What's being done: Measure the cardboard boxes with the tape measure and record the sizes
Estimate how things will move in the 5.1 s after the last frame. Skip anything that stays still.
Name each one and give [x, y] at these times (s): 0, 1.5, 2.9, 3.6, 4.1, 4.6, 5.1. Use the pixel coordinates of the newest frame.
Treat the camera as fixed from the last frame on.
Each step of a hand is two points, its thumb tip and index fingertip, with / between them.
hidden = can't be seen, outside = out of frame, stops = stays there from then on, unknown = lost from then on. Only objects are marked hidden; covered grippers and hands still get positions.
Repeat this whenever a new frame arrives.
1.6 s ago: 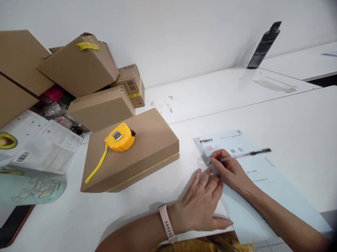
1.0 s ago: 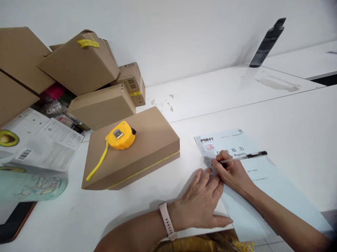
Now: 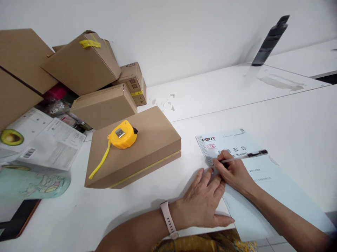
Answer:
black and clear pen: [240, 157] [242, 156] [241, 156] [241, 156] [243, 155] [242, 156] [223, 168]
right hand: [213, 159]/[220, 165] [215, 159]/[222, 165] [216, 159]/[222, 164] [217, 159]/[224, 165] [218, 158]/[225, 165] [217, 159]/[225, 165] [229, 157]/[212, 148]

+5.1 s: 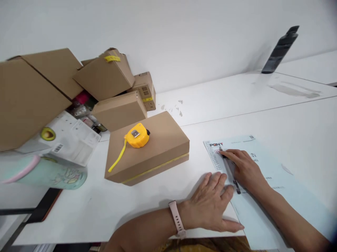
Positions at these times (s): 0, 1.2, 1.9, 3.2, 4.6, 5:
yellow tape measure: [137, 137] [160, 161] [102, 151] [95, 150] [159, 183] [156, 187]
black and clear pen: [230, 172] hidden [242, 201] hidden hidden hidden
left hand: [247, 231]/[232, 187] [147, 164]/[156, 154] [89, 144]/[97, 146] [83, 145]/[90, 142] [137, 181]/[160, 172] [136, 190]/[154, 172]
right hand: [237, 163]/[219, 152] [206, 144]/[187, 161] [171, 124]/[177, 124] [169, 126]/[176, 132] [144, 120]/[148, 122] [142, 103]/[146, 117]

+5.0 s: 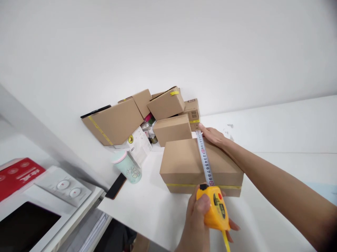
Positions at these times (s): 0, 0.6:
yellow tape measure: [213, 206] [160, 192]
left hand: [205, 194]/[215, 187] [156, 188]/[159, 179]
right hand: [198, 124]/[198, 136] [245, 149]/[230, 145]

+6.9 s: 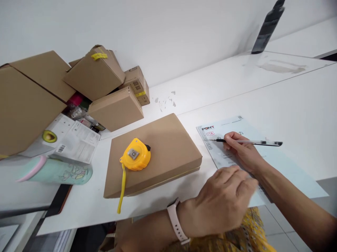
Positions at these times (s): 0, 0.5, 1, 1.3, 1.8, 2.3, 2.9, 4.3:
black and clear pen: [246, 142] [238, 139] [236, 142] stops
left hand: [240, 197]/[248, 182] [237, 186]/[226, 161] [236, 184]/[225, 159] stops
right hand: [224, 137]/[224, 141] [215, 142]/[214, 147] [213, 144]/[218, 150] stops

